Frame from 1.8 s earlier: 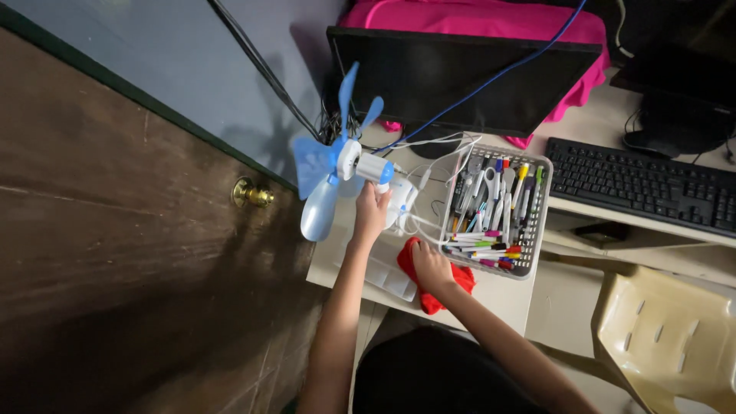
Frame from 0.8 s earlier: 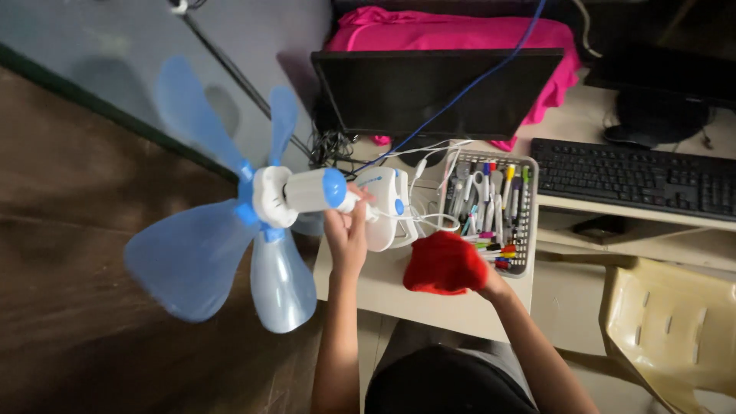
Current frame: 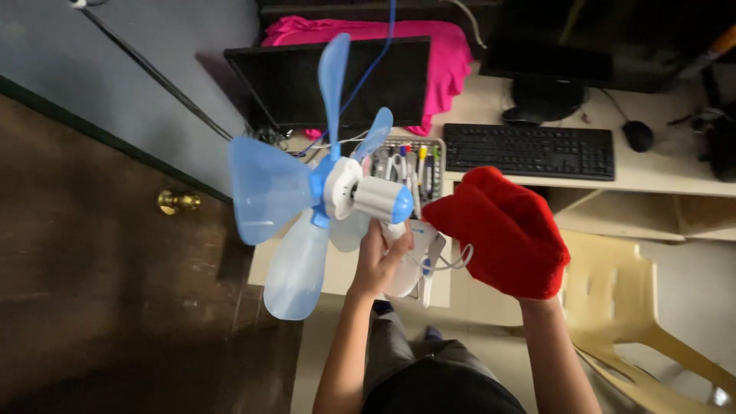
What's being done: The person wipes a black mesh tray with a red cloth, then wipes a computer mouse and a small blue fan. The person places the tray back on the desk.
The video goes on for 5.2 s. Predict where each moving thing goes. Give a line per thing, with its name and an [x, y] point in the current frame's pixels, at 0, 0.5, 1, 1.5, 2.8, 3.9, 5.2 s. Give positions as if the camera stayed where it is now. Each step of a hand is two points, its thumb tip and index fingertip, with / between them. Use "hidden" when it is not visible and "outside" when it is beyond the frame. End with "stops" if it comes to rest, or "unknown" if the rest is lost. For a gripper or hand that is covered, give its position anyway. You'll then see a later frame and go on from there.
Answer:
small blue and white fan: [357, 195] [437, 223] [433, 224] [394, 209] [355, 230] [358, 215] hidden
red cloth: [504, 233] [494, 256] [462, 257] [435, 257] [403, 240] [395, 208] hidden
left hand: [408, 235]/[403, 223] [472, 274]/[468, 239] [463, 293]/[457, 265] [422, 256]/[416, 217] [374, 257]/[373, 244] [372, 259]/[358, 247] outside
right hand: [495, 243]/[483, 207] [489, 228]/[502, 200] [464, 271]/[474, 237] [428, 276]/[446, 223] [402, 228]/[401, 215] [403, 245]/[410, 218] outside

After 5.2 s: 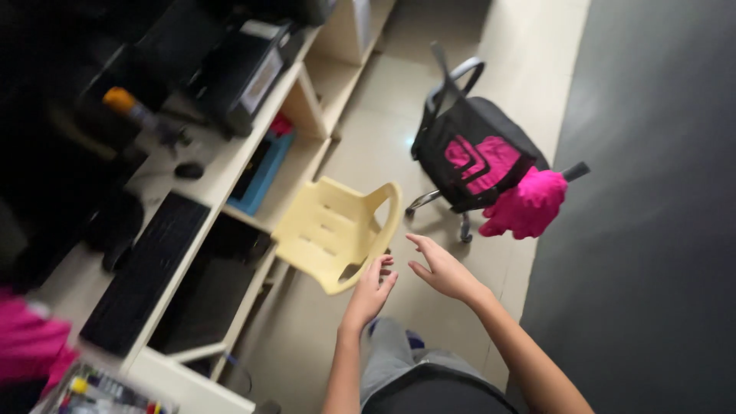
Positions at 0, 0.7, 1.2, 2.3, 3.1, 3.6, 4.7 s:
black office chair: [471, 149] [504, 120] [498, 97] [514, 37] [490, 163] [490, 163] hidden
left hand: [396, 274]/[391, 258] [461, 127]/[445, 126] [460, 122]/[456, 113] [487, 111]/[493, 124] [391, 10]/[398, 17] outside outside
right hand: [410, 267]/[408, 236] [481, 157]/[490, 139] [495, 146]/[493, 138] [500, 105]/[504, 85] [405, 11]/outside outside outside

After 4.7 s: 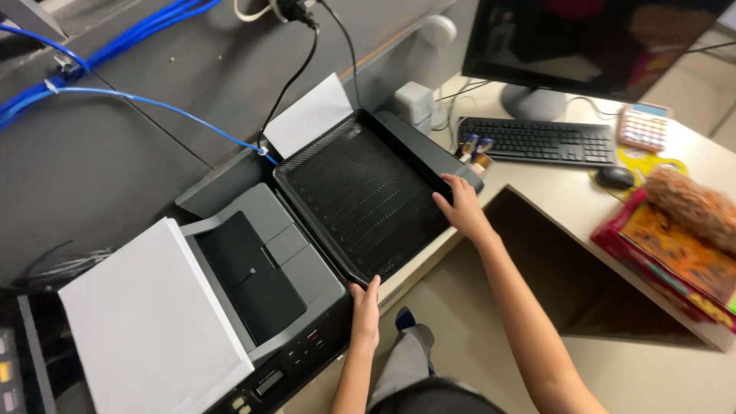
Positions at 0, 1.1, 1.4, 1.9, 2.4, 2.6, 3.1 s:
black mesh tray: [366, 195] [407, 196] [444, 196] [556, 235] outside outside outside
left hand: [375, 279]/[355, 271] [399, 279]/[397, 286] [429, 284]/[417, 284] [509, 345]/[502, 346] [636, 301]/[619, 296] [713, 271]/[694, 269] outside
right hand: [437, 195]/[445, 174] [459, 182]/[461, 178] [493, 193]/[491, 188] [619, 243]/[612, 230] outside outside outside

